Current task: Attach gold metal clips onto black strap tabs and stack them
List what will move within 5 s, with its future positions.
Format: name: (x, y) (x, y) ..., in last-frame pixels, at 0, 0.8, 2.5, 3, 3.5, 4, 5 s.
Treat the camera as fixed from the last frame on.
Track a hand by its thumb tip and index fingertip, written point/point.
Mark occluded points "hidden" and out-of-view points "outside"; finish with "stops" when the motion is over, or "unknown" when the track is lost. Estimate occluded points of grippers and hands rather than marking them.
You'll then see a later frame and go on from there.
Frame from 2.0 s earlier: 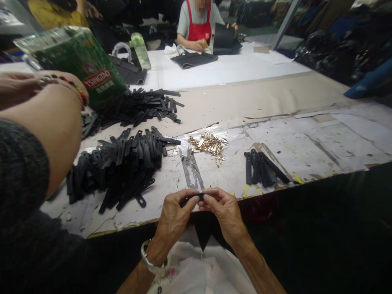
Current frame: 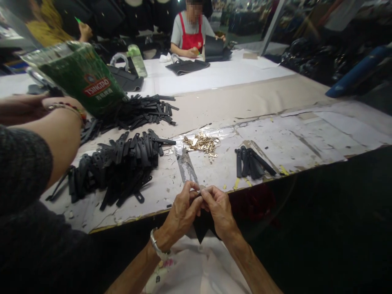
black strap tab: (197, 194) (197, 200) (260, 170) (255, 161) hidden hidden hidden
black strap tab: hidden hidden hidden hidden (162, 138) (183, 166) (182, 178)
left hand: (204, 197)/(201, 193) (200, 200)/(197, 211) (224, 188)/(222, 178) (154, 162)/(153, 161) (163, 158)/(165, 159) (170, 154)/(172, 154) (190, 162)/(189, 165)
right hand: (202, 189)/(203, 198) (201, 187)/(205, 198) (265, 151)/(257, 159) (254, 143)/(254, 146) (170, 140)/(168, 140) (183, 167)/(185, 181) (215, 154)/(213, 155)

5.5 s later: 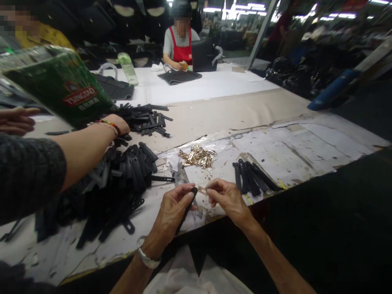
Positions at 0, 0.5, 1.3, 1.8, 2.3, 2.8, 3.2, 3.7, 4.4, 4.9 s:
black strap tab: (187, 206) (195, 214) (198, 206) (198, 206) (206, 202) (206, 201) (205, 209) (206, 209) (206, 222) (207, 222)
gold metal clip: (202, 190) (205, 206) (206, 203) (205, 201) (206, 202) (208, 203) (209, 204) (208, 205) hidden hidden
left hand: (197, 191)/(197, 191) (202, 204)/(201, 200) (203, 204)/(205, 200) (201, 203)/(207, 200) (207, 199)/(207, 204) (210, 199)/(209, 201) (210, 214)/(206, 213) (210, 211)/(208, 216) (212, 206)/(220, 215) (217, 204)/(219, 213)
right hand: (205, 191)/(206, 193) (211, 202)/(209, 206) (206, 200)/(205, 206) (208, 200)/(205, 205) (210, 198)/(210, 205) (209, 195)/(210, 204) (210, 195)/(213, 205) (210, 195)/(212, 207) (213, 195)/(216, 207) (213, 194)/(217, 207)

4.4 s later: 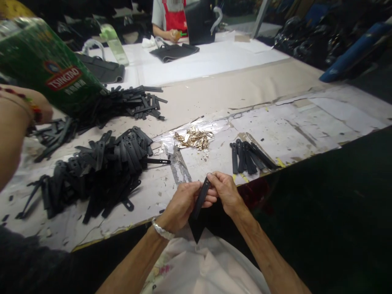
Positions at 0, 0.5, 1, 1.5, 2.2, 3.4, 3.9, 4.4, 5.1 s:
black strap tab: (200, 198) (201, 198) (252, 165) hidden hidden hidden hidden hidden hidden
black strap tab: hidden hidden hidden hidden (125, 129) (181, 191) (178, 191) (184, 183) (194, 186)
gold metal clip: hidden hidden hidden hidden (176, 129) (202, 170) (195, 173) (194, 174) (199, 181)
left hand: (206, 183)/(214, 191) (211, 181)/(212, 190) (238, 161)/(234, 160) (155, 158)/(155, 159) (141, 136)/(138, 135) (184, 181)/(188, 179) (177, 179)/(184, 177) (185, 180)/(188, 186) (195, 185)/(198, 192)
right hand: (207, 173)/(211, 185) (207, 173)/(212, 184) (254, 144)/(257, 155) (209, 134)/(207, 139) (178, 129)/(175, 130) (204, 176)/(203, 176) (197, 179)/(198, 176) stops

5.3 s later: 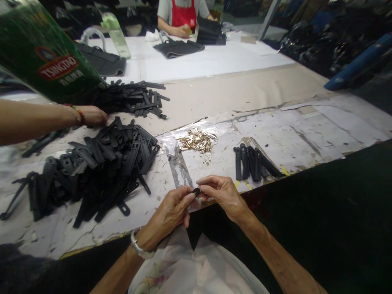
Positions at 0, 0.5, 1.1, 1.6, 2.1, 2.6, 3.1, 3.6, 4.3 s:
black strap tab: (195, 193) (192, 195) (194, 192) (198, 194) (199, 192) (197, 196) (197, 203) (200, 205) (197, 205)
left hand: (198, 193)/(199, 201) (195, 193)/(196, 201) (199, 189)/(197, 197) (202, 193)/(202, 198) (201, 191)/(202, 196) (204, 194)/(205, 198) (203, 206)/(205, 211) (205, 210)/(208, 209) (203, 208)/(198, 217)
right hand: (199, 186)/(197, 185) (195, 188)/(194, 186) (198, 187)/(197, 184) (202, 189)/(202, 196) (204, 188)/(203, 193) (206, 191)/(206, 193) (203, 194)/(203, 201) (206, 193)/(206, 199) (202, 195)/(205, 203)

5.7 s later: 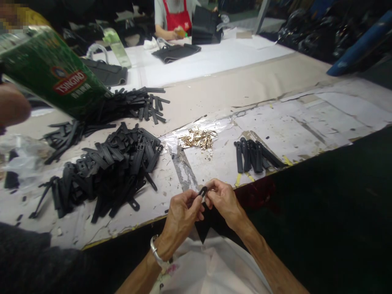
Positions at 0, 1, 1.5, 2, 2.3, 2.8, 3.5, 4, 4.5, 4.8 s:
black strap tab: (202, 193) (201, 190) (215, 196) (263, 161) (266, 155) hidden hidden hidden hidden hidden
black strap tab: hidden hidden hidden hidden hidden hidden (175, 184) (189, 206) (187, 201) (187, 202)
small bunch of gold metal clips: hidden hidden hidden hidden hidden (211, 129) (200, 177) (207, 187) (205, 189) (203, 185)
left hand: (204, 195)/(204, 204) (204, 182)/(208, 199) (225, 194)/(225, 201) (256, 170)/(255, 170) (191, 168)/(190, 166) (138, 153)/(142, 153) (181, 165)/(182, 168) (196, 188)/(200, 187) (192, 184)/(194, 183) (187, 185)/(193, 184)
right hand: (208, 193)/(204, 191) (201, 177)/(204, 186) (218, 180)/(220, 189) (265, 145)/(269, 155) (264, 137)/(267, 145) (211, 129)/(210, 132) (202, 172)/(201, 172) (210, 183)/(211, 178) (205, 182)/(202, 178) (202, 180)/(201, 179)

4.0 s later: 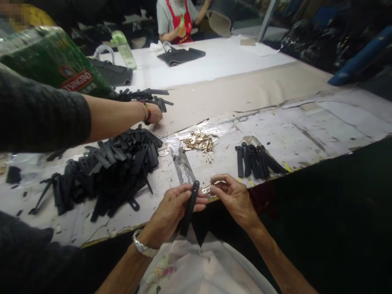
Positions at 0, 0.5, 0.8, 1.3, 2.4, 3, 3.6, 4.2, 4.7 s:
black strap tab: (190, 208) (187, 203) (187, 204) (186, 203) (191, 203) (192, 205) (195, 208) (193, 208) (192, 197)
small bunch of gold metal clips: (208, 190) (205, 192) (204, 188) (200, 187) (208, 195) (207, 196) (200, 200) (202, 198) (197, 198)
left hand: (197, 190)/(201, 190) (193, 187)/(195, 185) (188, 188)/(194, 187) (187, 187)/(192, 186) (190, 189)/(193, 188) (191, 189)/(194, 189) (193, 190)/(198, 191) (190, 189)/(196, 190) (196, 185)/(197, 182)
right hand: (211, 186)/(212, 181) (206, 185)/(203, 181) (203, 183)/(202, 182) (201, 181)/(202, 181) (212, 190)/(213, 190) (210, 191)/(212, 190) (200, 192)/(201, 193) (201, 190)/(203, 191) (195, 189)/(196, 190)

